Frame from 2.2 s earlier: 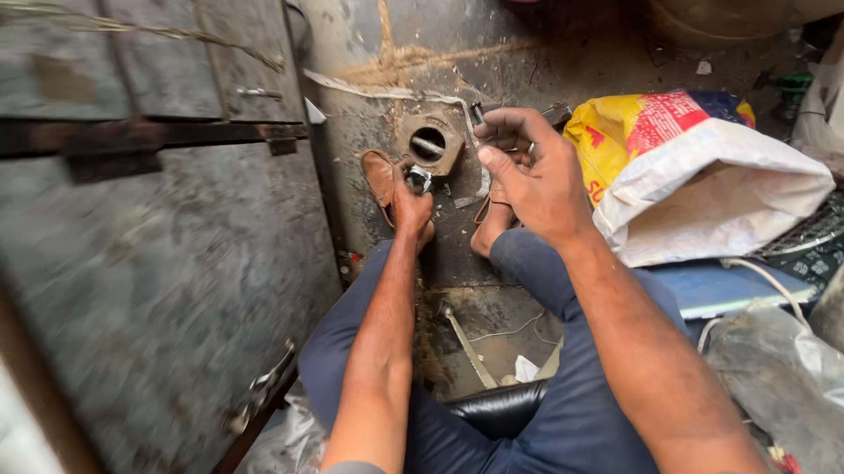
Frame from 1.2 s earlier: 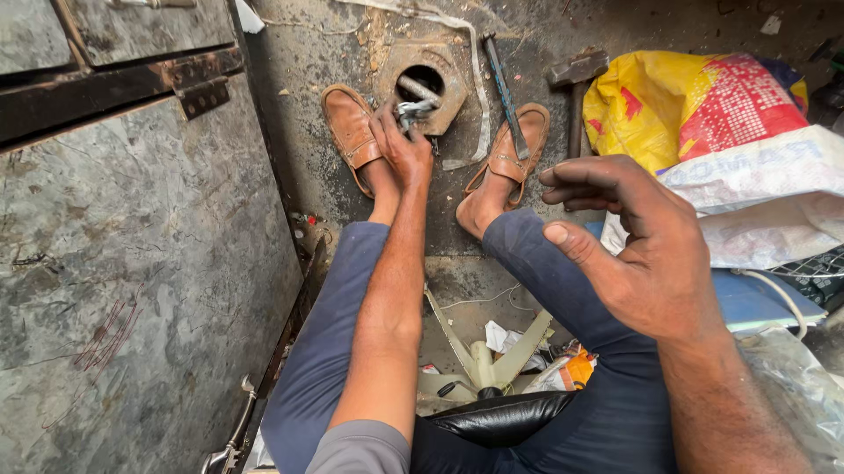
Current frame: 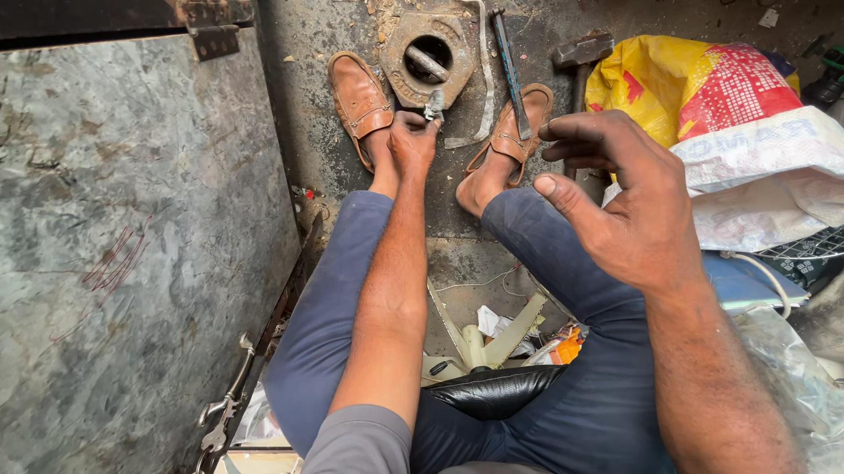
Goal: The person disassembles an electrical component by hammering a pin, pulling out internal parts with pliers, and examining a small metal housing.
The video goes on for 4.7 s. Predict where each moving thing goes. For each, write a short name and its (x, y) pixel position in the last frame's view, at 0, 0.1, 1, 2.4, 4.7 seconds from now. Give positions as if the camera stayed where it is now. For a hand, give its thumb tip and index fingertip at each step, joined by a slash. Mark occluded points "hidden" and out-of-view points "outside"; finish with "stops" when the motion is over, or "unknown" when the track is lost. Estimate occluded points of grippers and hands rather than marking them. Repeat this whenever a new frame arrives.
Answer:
steel chisel with chipped blue paint: (510, 74) (510, 74) (510, 74) (510, 74) (398, 61)
left hand: (436, 121)/(420, 120) (435, 123)/(408, 105) (434, 115)/(414, 100) (443, 122)/(437, 118) (384, 46)/(393, 51)
right hand: (537, 181)/(557, 126) (531, 184)/(550, 129) (527, 211)/(541, 164) (492, 312)/(495, 271) unknown

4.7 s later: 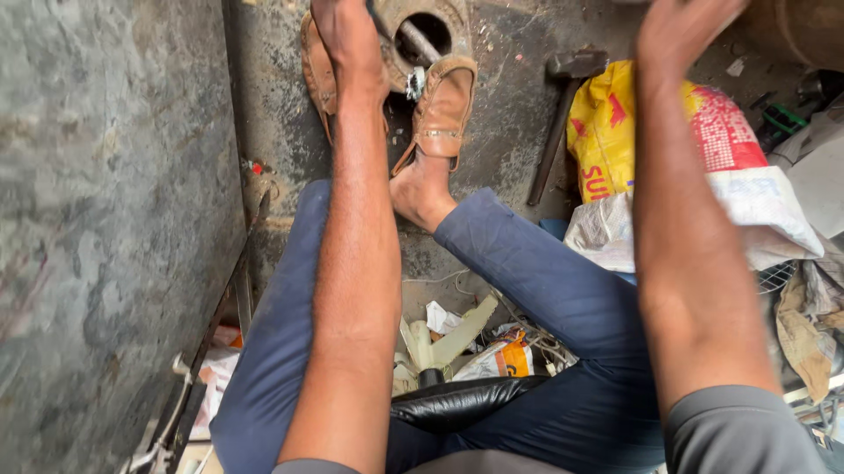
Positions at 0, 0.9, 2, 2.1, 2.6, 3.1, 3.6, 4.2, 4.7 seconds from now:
steel chisel with chipped blue paint: (371, 13) (354, 58) (403, 133) (401, 129) (399, 126) (423, 117) (417, 137) (350, 127) (292, 119)
small sledge hammer: (563, 108) (569, 85) (389, 302) (318, 396) outside outside hidden outside hidden
left hand: outside (389, 39)/(391, 67) (420, 90)/(417, 81) (415, 84)/(416, 87) (429, 88)/(413, 96) (444, 85)/(436, 92) (441, 109)/(427, 126) (459, 105)/(430, 99) (331, 84)/(322, 103)

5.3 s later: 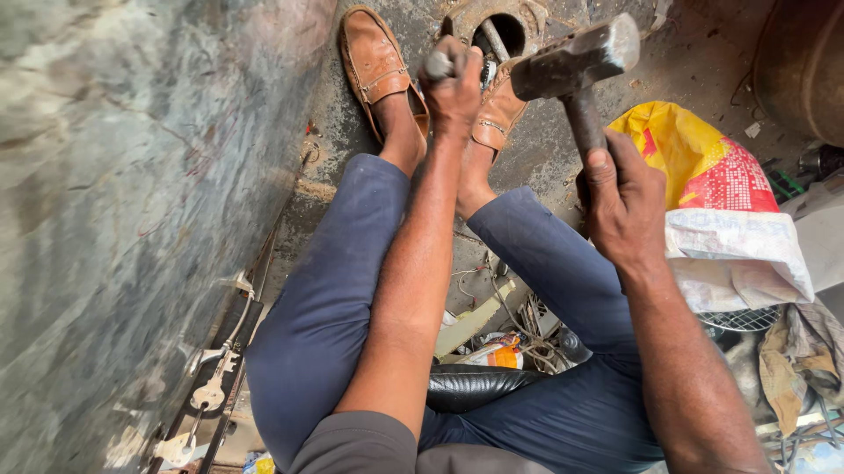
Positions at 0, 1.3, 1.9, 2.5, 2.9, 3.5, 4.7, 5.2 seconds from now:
steel chisel with chipped blue paint: (443, 65) hidden (499, 67) (436, 83) (470, 37) (401, 150) (398, 166) (386, 195)
small sledge hammer: (585, 118) (581, 144) (635, 91) (606, 98) (638, 86) stops
left hand: (471, 51)/(462, 71) (544, 121)/(533, 107) (538, 48)/(523, 43) (469, 69)/(441, 113) (480, 48)/(454, 87) outside/(504, 14) outside/(496, 12) (501, 3)/(486, 19)
right hand: (592, 148)/(586, 137) (552, 181)/(557, 134) (616, 126)/(630, 101) (557, 133)/(583, 112) (438, 127)/(436, 112) (454, 124)/(457, 114) (449, 56)/(453, 51) unknown

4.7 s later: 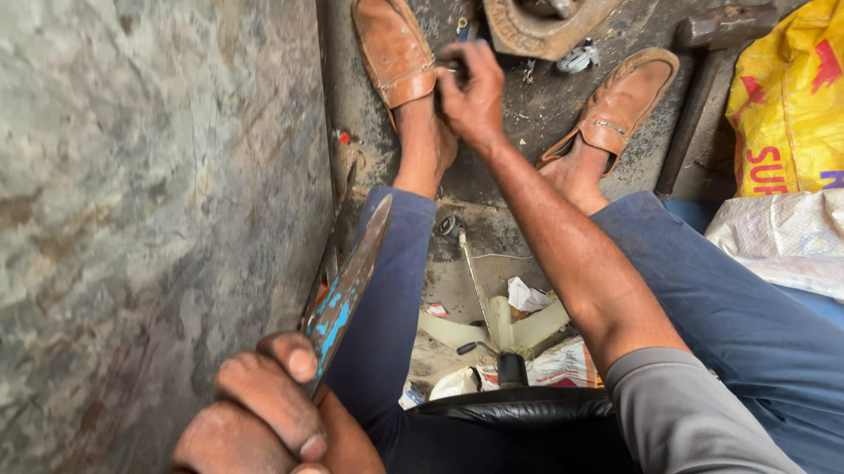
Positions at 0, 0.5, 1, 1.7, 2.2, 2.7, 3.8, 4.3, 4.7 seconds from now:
small round silver metal housing: (578, 58) (578, 58) (578, 58) (578, 58) (578, 58) hidden (682, 248) outside outside
steel chisel with chipped blue paint: (324, 336) (312, 371) (328, 330) (308, 328) (279, 350) (311, 377) (529, 96) (499, 195) (463, 314)
left hand: (454, 41)/(430, 79) (445, 49)/(426, 84) (450, 41)/(428, 79) (444, 46)/(422, 84) (442, 48)/(418, 89) (328, 435)/outside (547, 144)/(515, 98) outside/(528, 473) outside

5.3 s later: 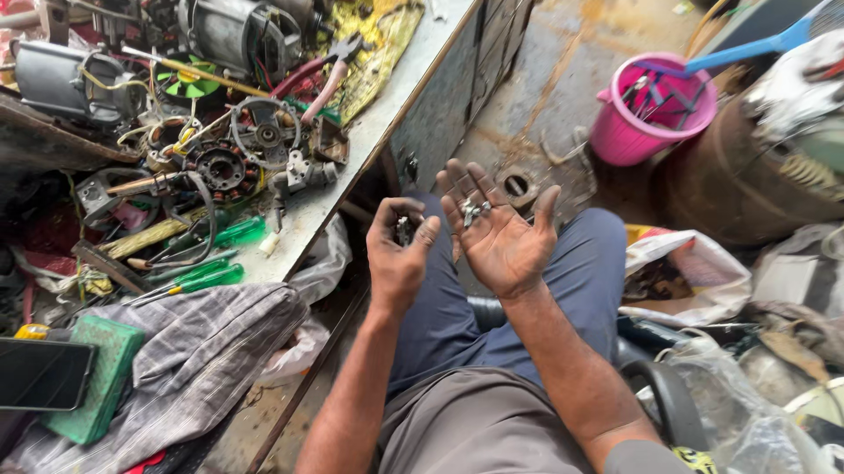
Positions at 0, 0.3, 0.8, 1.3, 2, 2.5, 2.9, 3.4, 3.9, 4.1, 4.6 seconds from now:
small round silver metal housing: (405, 228) hidden hidden hidden (382, 323) (380, 325) (382, 324) (378, 324) (381, 328) (383, 329) (401, 341)
bunch of small broken metal fragments: (473, 211) (435, 260) (411, 276) (412, 285) (414, 284) (403, 285) (404, 289) (409, 288) (419, 286) (423, 283) hidden
left hand: (436, 217)/(419, 217) (427, 275)/(418, 247) (406, 288)/(402, 278) (401, 291)/(402, 294) (396, 299)/(410, 289) (405, 302)/(402, 289) (408, 305)/(407, 300) (395, 303)/(397, 298) (389, 305)/(392, 301) (389, 308)/(392, 304) (425, 330)/(420, 323)
right hand: (563, 186)/(474, 166) (519, 227)/(429, 212) (486, 243)/(405, 233) (473, 249)/(403, 249) (461, 246)/(401, 249) (452, 256)/(395, 253) (458, 257)/(394, 259) (429, 268)/(396, 261) (427, 269)/(402, 259) (440, 260)/(406, 258) (365, 247)/(356, 258)

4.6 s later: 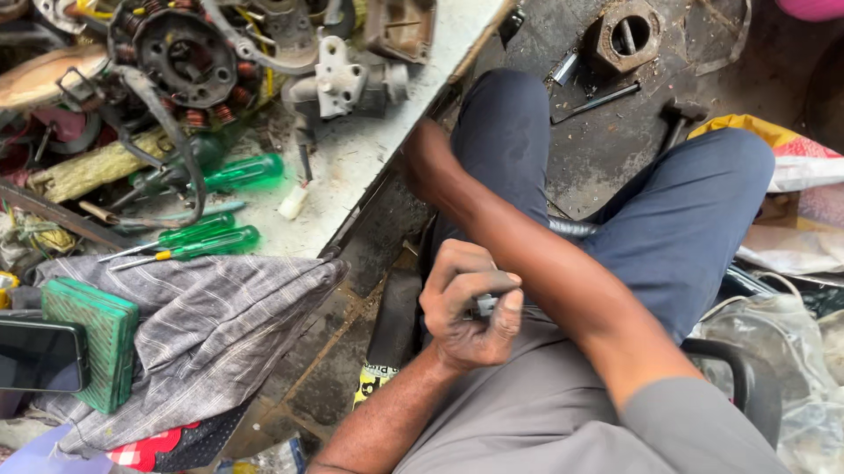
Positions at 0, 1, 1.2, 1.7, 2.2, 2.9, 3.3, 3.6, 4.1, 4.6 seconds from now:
small round silver metal housing: (485, 304) (490, 266) (499, 265) (533, 235) (545, 238) (522, 233) (520, 237) (523, 244) (521, 237) (533, 244)
left hand: (519, 291)/(514, 282) (460, 276)/(506, 206) (470, 279)/(518, 209) (529, 266)/(520, 205) (550, 274)/(535, 221) (528, 262)/(512, 212) (500, 244)/(511, 234) (506, 244)/(515, 244) (490, 245)/(518, 208) (525, 256)/(526, 232)
right hand: (410, 109)/(394, 122) (506, 294)/(520, 282) (491, 313)/(509, 293) (581, 219)/(562, 213) (571, 215)/(543, 196) (564, 229)/(542, 227) (555, 259)/(539, 247) (556, 267)/(546, 265) (536, 265)/(554, 251) (559, 245)/(568, 232)

